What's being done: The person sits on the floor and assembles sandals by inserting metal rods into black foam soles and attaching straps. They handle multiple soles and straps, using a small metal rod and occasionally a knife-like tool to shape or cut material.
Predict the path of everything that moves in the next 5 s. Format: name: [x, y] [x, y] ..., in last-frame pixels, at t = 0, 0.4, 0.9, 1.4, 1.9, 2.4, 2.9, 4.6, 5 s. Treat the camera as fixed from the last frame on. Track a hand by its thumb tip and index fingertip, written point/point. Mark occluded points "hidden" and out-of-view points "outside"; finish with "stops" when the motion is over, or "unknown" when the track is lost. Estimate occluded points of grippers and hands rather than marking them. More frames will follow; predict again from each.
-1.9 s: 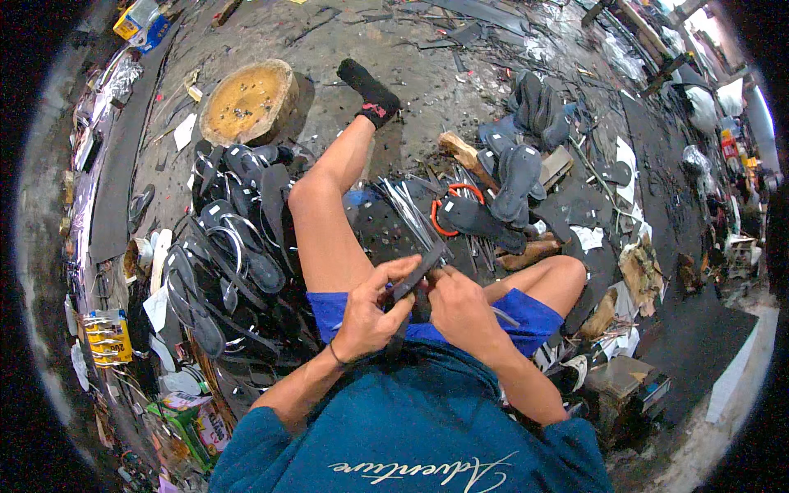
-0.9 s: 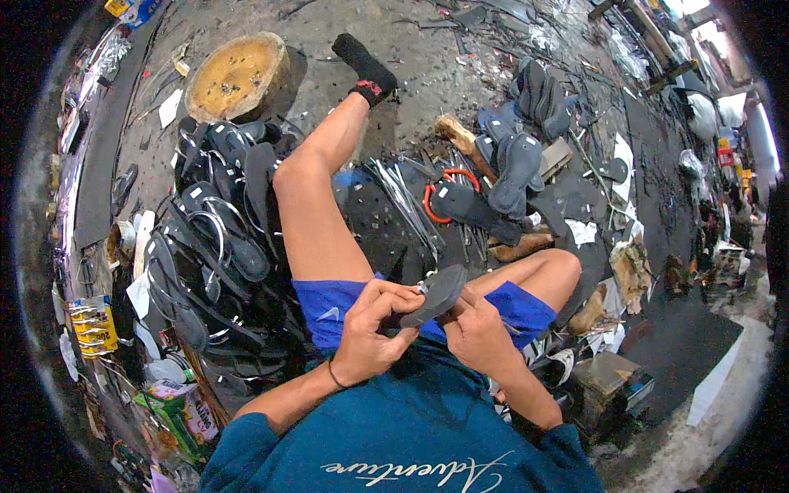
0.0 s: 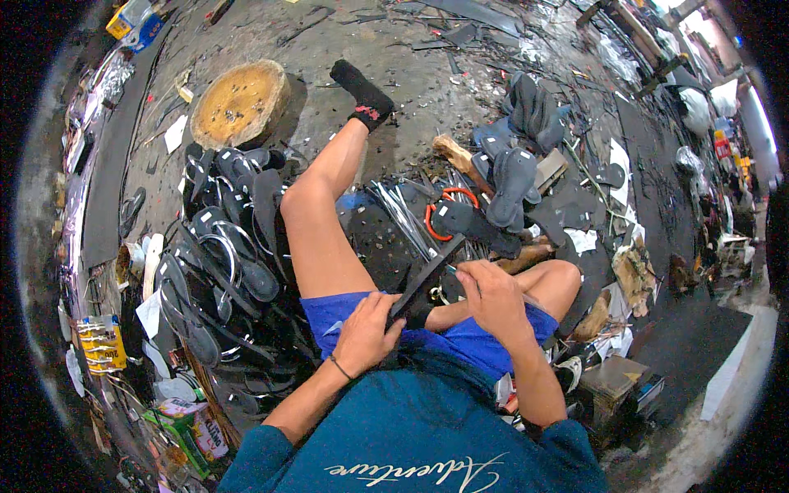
black foam sandal sole: [425, 279] [383, 233] [386, 217] [392, 224] [392, 257] [383, 298] [395, 296] hidden hidden
silver sandal strap: [459, 271] [452, 247] [452, 230] [443, 231] [445, 272] [408, 344] [410, 342] hidden hidden
left hand: [398, 321]/[396, 296] [379, 296]/[375, 267] [401, 278]/[396, 257] [401, 278]/[399, 262] [357, 278]/[350, 260] [390, 311]/[384, 281] [397, 306]/[392, 265] [239, 338]/[200, 282] [285, 325]/[267, 294]
right hand: [463, 274]/[466, 268] [459, 269]/[457, 264] [421, 272]/[431, 270] [420, 275]/[425, 263] [495, 234]/[489, 223] [414, 307]/[417, 301] [411, 302]/[414, 293] [443, 199]/[474, 172] [517, 189]/[532, 164]

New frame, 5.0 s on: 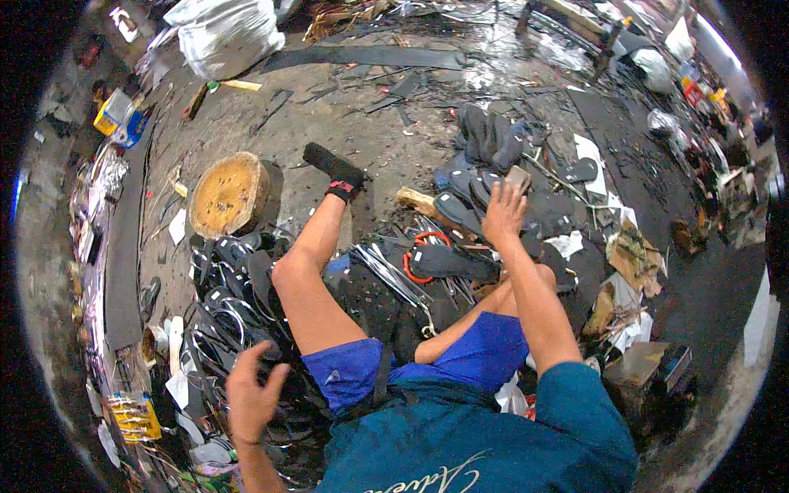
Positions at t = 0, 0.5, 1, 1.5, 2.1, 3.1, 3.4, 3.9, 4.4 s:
black foam sandal sole: [452, 264] [356, 290] [352, 334] [364, 343] [364, 343] [356, 333] [361, 330] [370, 326] [394, 314]
silver sandal strap: hidden hidden [394, 271] [389, 304] [379, 306] [363, 289] [362, 306] [382, 319] [396, 325]
left hand: [284, 372]/[266, 349] [349, 283]/[321, 270] [325, 324]/[285, 312] [353, 260]/[349, 244] [354, 266]/[348, 248] [344, 305]/[321, 288] [348, 316]/[338, 301] [366, 332]/[357, 318] [384, 334]/[377, 313]
right hand: [482, 217]/[489, 189] [377, 297]/[377, 257] [410, 276]/[414, 270] [390, 299]/[384, 293] [386, 311]/[378, 302] [366, 296]/[370, 290] [362, 308]/[368, 303] [374, 324]/[384, 320] [398, 329]/[398, 322]

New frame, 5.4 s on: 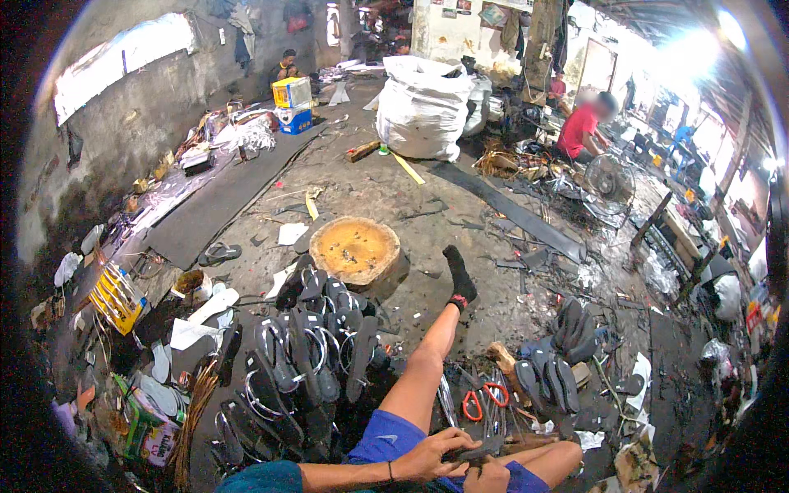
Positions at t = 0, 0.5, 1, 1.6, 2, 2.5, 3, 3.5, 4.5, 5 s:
black foam sandal sole: [475, 452] [466, 438] [473, 440] [459, 440] [454, 369] [457, 350] [461, 366] [428, 419] [410, 445] [408, 425]
silver sandal strap: hidden hidden hidden [503, 448] [483, 369] [514, 362] [510, 375] [475, 430] [418, 467] [437, 424]
left hand: [461, 461]/[480, 441] [454, 448]/[470, 428] [458, 450]/[474, 428] [431, 460]/[443, 440] [455, 400]/[448, 360] [467, 387]/[449, 351] [461, 395]/[455, 379] [413, 407]/[410, 389] [426, 439]/[428, 416] [427, 416]/[428, 390]
right hand: [473, 465]/[474, 464] [468, 456]/[470, 457] [474, 452]/[475, 457] [502, 434]/[506, 433] [476, 416]/[476, 413] [477, 387]/[485, 390] [467, 399]/[474, 393] [528, 404]/[523, 397] [438, 438]/[442, 433] [445, 433]/[465, 410]

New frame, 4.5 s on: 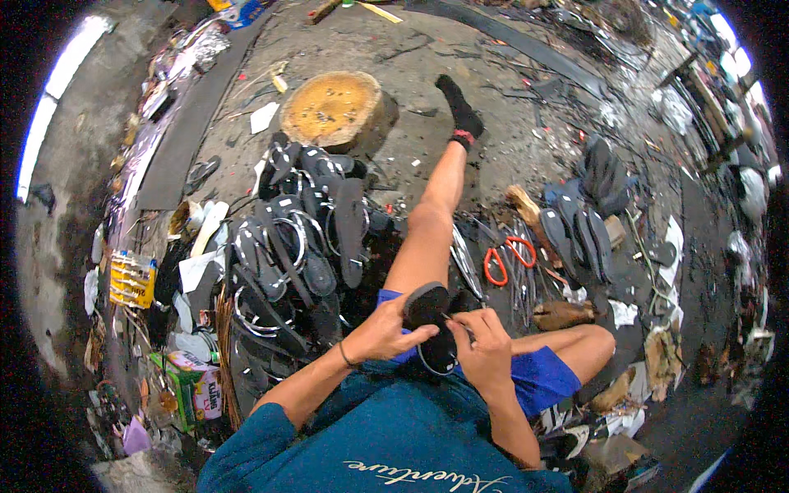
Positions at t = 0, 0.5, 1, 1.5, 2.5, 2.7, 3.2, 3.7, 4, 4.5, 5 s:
black foam sandal sole: [432, 323] [431, 301] [484, 293] [491, 248] hidden hidden hidden hidden hidden hidden hidden
silver sandal strap: [432, 367] [447, 310] [502, 270] [523, 239] hidden hidden hidden hidden hidden hidden hidden
black foam sandal sole: hidden hidden [614, 245] [614, 245] [610, 221] [534, 214] [490, 242] [423, 291] [447, 285] [476, 305] [476, 305]
silver sandal strap: hidden hidden hidden hidden hidden hidden hidden [452, 249] [482, 250] [449, 284] [451, 293]
left hand: [436, 332]/[436, 298] [431, 303]/[430, 266] [441, 326]/[453, 315] [476, 274]/[473, 245] [410, 274]/[418, 238] [493, 216]/[485, 193] [444, 225]/[452, 218] [395, 280]/[373, 255] [421, 262]/[413, 239] [436, 225]/[435, 212] [448, 244]/[445, 225]
right hand: [451, 328]/[455, 320] [459, 320]/[483, 284] [497, 251]/[508, 235] [512, 262]/[529, 241] [588, 244]/[603, 242] [489, 272]/[498, 258] [450, 297]/[454, 295] [468, 270]/[471, 267] [474, 271]/[472, 269] [457, 315]/[453, 299] [459, 319]/[452, 307]

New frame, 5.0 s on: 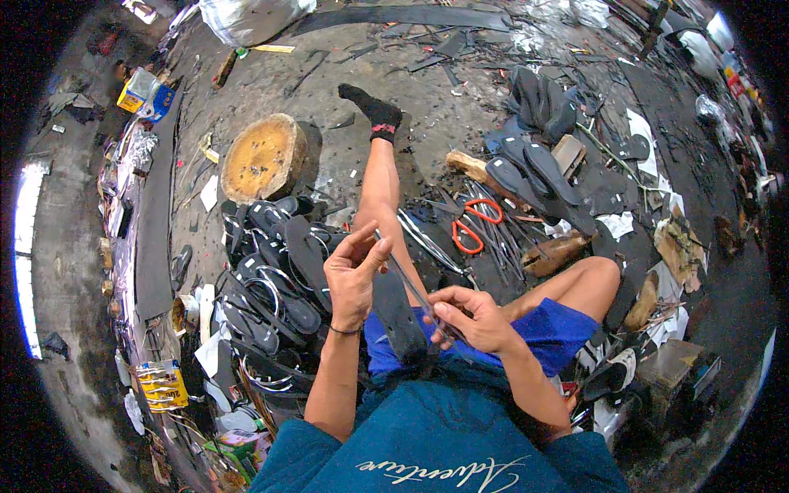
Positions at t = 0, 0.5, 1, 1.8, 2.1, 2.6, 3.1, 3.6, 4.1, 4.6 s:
black foam sandal sole: [399, 316] [399, 316] [392, 300] [411, 295] [428, 297] [440, 310] [448, 312] [449, 288] [402, 231] [417, 227]
silver sandal strap: [413, 286] [413, 270] [411, 288] [423, 292] [424, 295] [426, 300] [454, 292] [482, 283] [455, 222] [462, 259]
left hand: [387, 243]/[379, 226] [404, 271]/[396, 257] [388, 295]/[363, 264] [401, 306]/[392, 293] [413, 312]/[406, 295] [416, 312]/[405, 297] [424, 325]/[420, 300] [449, 327]/[440, 308] [418, 287]/[408, 261] [431, 291]/[422, 263]
right hand: [432, 307]/[423, 298] [418, 278]/[419, 262] [406, 290]/[410, 283] [411, 301]/[414, 295] [421, 304]/[428, 301] [425, 301]/[434, 309] [438, 314]/[446, 314] [487, 292]/[491, 287] [459, 304]/[460, 292] [448, 289]/[454, 286]

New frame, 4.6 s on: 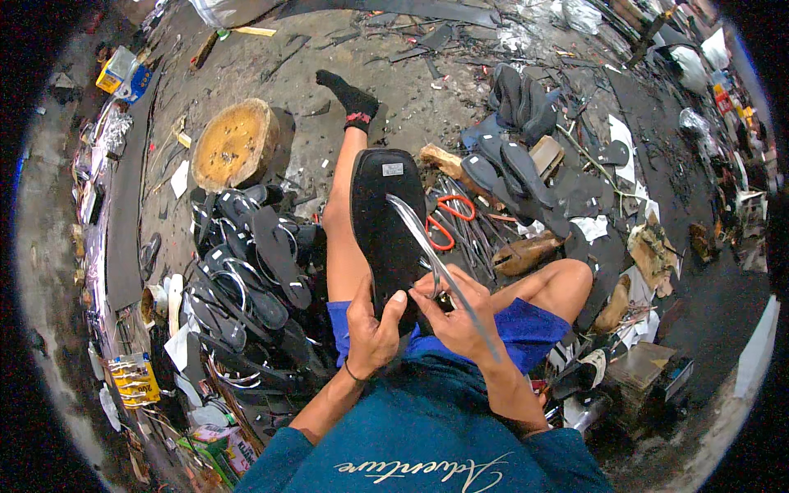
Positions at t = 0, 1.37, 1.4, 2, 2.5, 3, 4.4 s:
black foam sandal sole: [390, 234] [385, 325] [386, 324] [369, 314] [369, 302] [401, 321] [243, 368]
silver sandal strap: [434, 259] [406, 367] [407, 368] [393, 341] [385, 343] [412, 363] [252, 363]
left hand: [401, 291]/[392, 262] [391, 335]/[385, 306] [392, 335]/[385, 305] [374, 322]/[371, 296] [378, 312]/[371, 287] [399, 329]/[400, 297] [224, 358]/[210, 320]
right hand: [418, 289]/[425, 286] [412, 329]/[417, 325] [411, 330]/[416, 326] [395, 312]/[403, 305] [394, 310]/[398, 299] [417, 320]/[421, 309] [510, 183]/[531, 164]

